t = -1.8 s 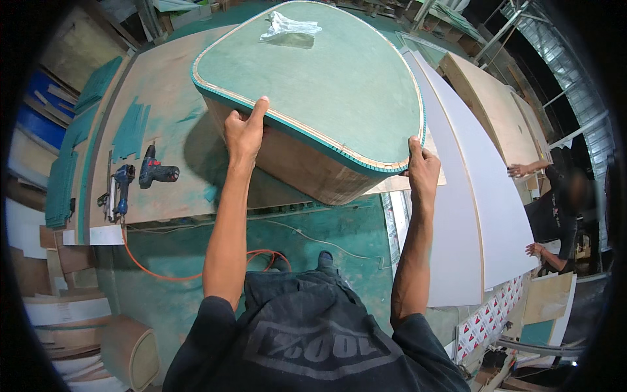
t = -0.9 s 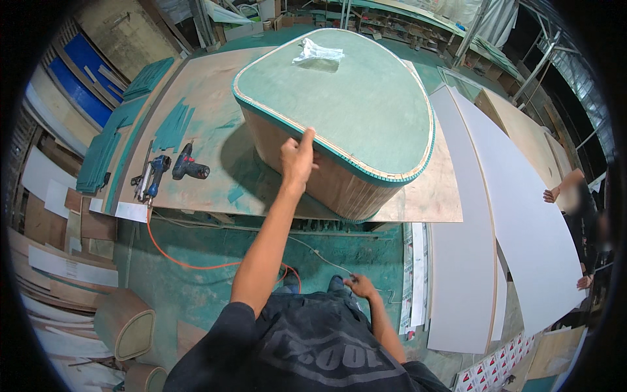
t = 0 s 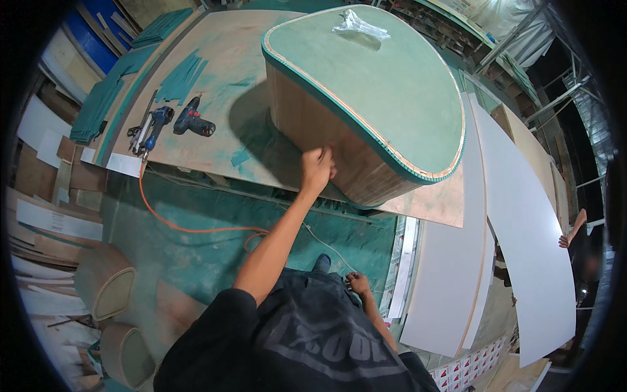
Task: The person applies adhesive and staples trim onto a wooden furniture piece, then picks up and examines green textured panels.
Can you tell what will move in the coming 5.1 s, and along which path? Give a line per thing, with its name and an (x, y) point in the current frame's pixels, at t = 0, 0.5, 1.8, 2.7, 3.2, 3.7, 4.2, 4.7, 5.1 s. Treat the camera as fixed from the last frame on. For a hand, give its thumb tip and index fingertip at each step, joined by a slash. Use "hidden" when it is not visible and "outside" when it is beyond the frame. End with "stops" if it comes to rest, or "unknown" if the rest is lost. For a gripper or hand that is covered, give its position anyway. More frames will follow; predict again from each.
left hand: (335, 149)/(330, 169) (282, 243)/(276, 248) (275, 241)/(267, 244) (284, 242)/(277, 246) (298, 240)/(287, 239) (299, 241)/(287, 238) (288, 243)/(282, 241) (281, 245)/(273, 248) (263, 267)/(258, 269)
right hand: (347, 275)/(345, 277) (348, 296)/(347, 297) (333, 288)/(334, 290) (330, 296)/(330, 297) (332, 297)/(331, 299) (332, 295)/(330, 298) (328, 295)/(328, 297) (338, 290)/(338, 293) (339, 283)/(342, 285)

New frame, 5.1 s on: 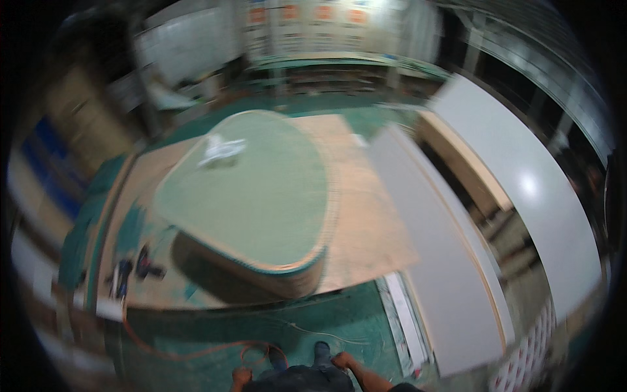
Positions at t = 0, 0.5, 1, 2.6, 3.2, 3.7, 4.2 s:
left hand: (252, 370)/(249, 373) outside outside (99, 331)/(102, 335) (71, 226)/(73, 229) (103, 183)/(102, 180) (110, 185)/(109, 178)
right hand: (333, 363)/(338, 363) (344, 345)/(342, 345) (259, 360)/(262, 360) (107, 292)/(109, 293) (111, 235)/(118, 232) stops

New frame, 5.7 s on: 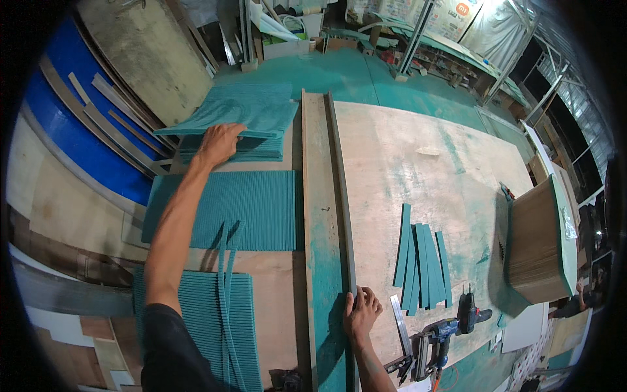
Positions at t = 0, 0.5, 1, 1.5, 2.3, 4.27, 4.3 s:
green grooved flexible panel: (235, 113) (234, 138) (493, 354) outside (530, 390) (556, 299) (557, 300)
left hand: (234, 138)/(243, 129) (219, 80)/(235, 70) unknown
right hand: (351, 297)/(359, 288) (350, 297)/(362, 287) (484, 367)/(482, 331) outside/(516, 389) unknown

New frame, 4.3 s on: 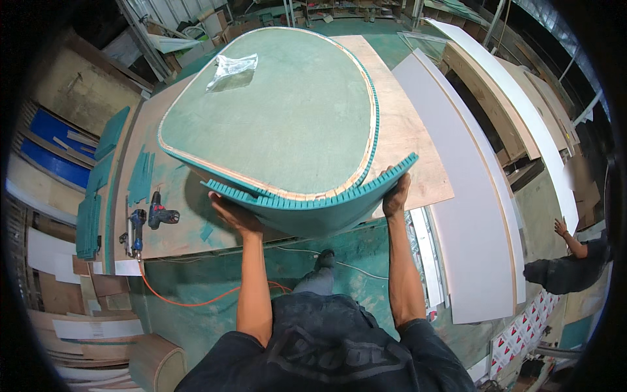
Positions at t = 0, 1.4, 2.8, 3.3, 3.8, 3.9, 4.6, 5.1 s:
green grooved flexible panel: (312, 216) (299, 212) (302, 244) (339, 253) (310, 235) (307, 232) (341, 247) (343, 250)
left hand: (220, 192)/(217, 185) (241, 224)/(250, 206) (287, 241)/(280, 234) (340, 239)/(330, 236) (348, 223)/(312, 217) (345, 222)/(298, 217) (273, 255)/(258, 244) (289, 314)/(288, 288)
right hand: (407, 174)/(388, 175) (371, 155)/(358, 166) (364, 190)/(355, 184) (385, 200)/(371, 195) (369, 177)/(355, 173) (368, 177)/(354, 172) (380, 184)/(367, 178) (376, 183)/(363, 178)

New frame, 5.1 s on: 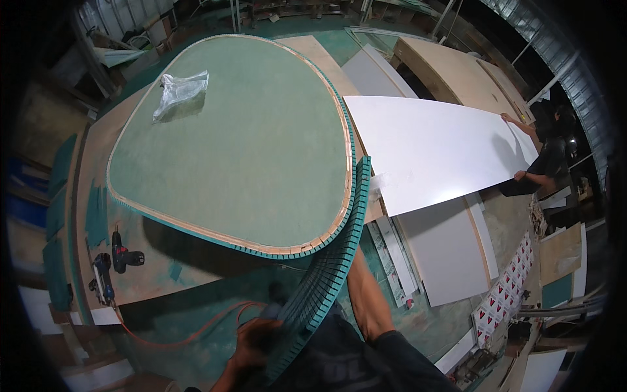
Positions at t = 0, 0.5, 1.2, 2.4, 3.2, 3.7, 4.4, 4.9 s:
green grooved flexible panel: (323, 276) (315, 272) (311, 264) (305, 259) (300, 242) (292, 247) (302, 243) (290, 250)
left hand: (287, 350)/(279, 326) (296, 388)/(302, 322) (322, 339)/(320, 296) (258, 291)/(274, 262) (245, 268)/(261, 246) (214, 256)/(161, 251) (227, 243)/(204, 231) (220, 249)/(208, 238)
right hand: (343, 199)/(328, 194) (335, 188)/(318, 185) (331, 192)/(315, 194) (374, 233)/(361, 224) (375, 239)/(363, 229) (371, 236)/(362, 224) (357, 209)/(347, 209) (349, 210)/(337, 211)

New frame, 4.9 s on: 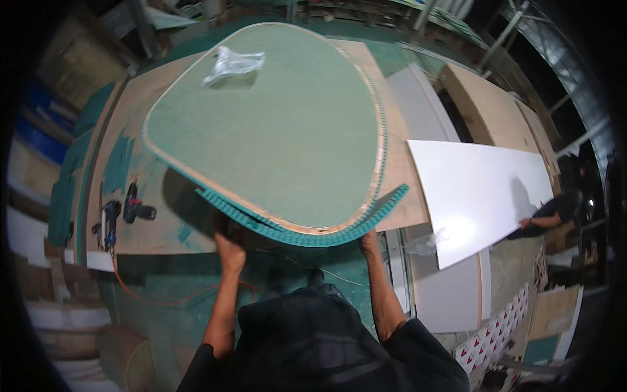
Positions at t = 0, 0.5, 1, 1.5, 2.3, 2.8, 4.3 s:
green grooved flexible panel: (306, 240) (305, 238) (343, 339) (402, 350) (391, 347) (394, 339) (401, 342)
left hand: (241, 222)/(230, 208) (211, 217)/(229, 216) (273, 289)/(285, 293) (365, 300)/(378, 288) (345, 305)/(359, 292) (345, 301)/(359, 282) (350, 299)/(364, 280)
right hand: (370, 217)/(358, 215) (378, 252)/(367, 246) (422, 310)/(414, 304) (476, 384)/(466, 365) (477, 357)/(459, 352) (479, 355)/(464, 349) (477, 357)/(464, 353)

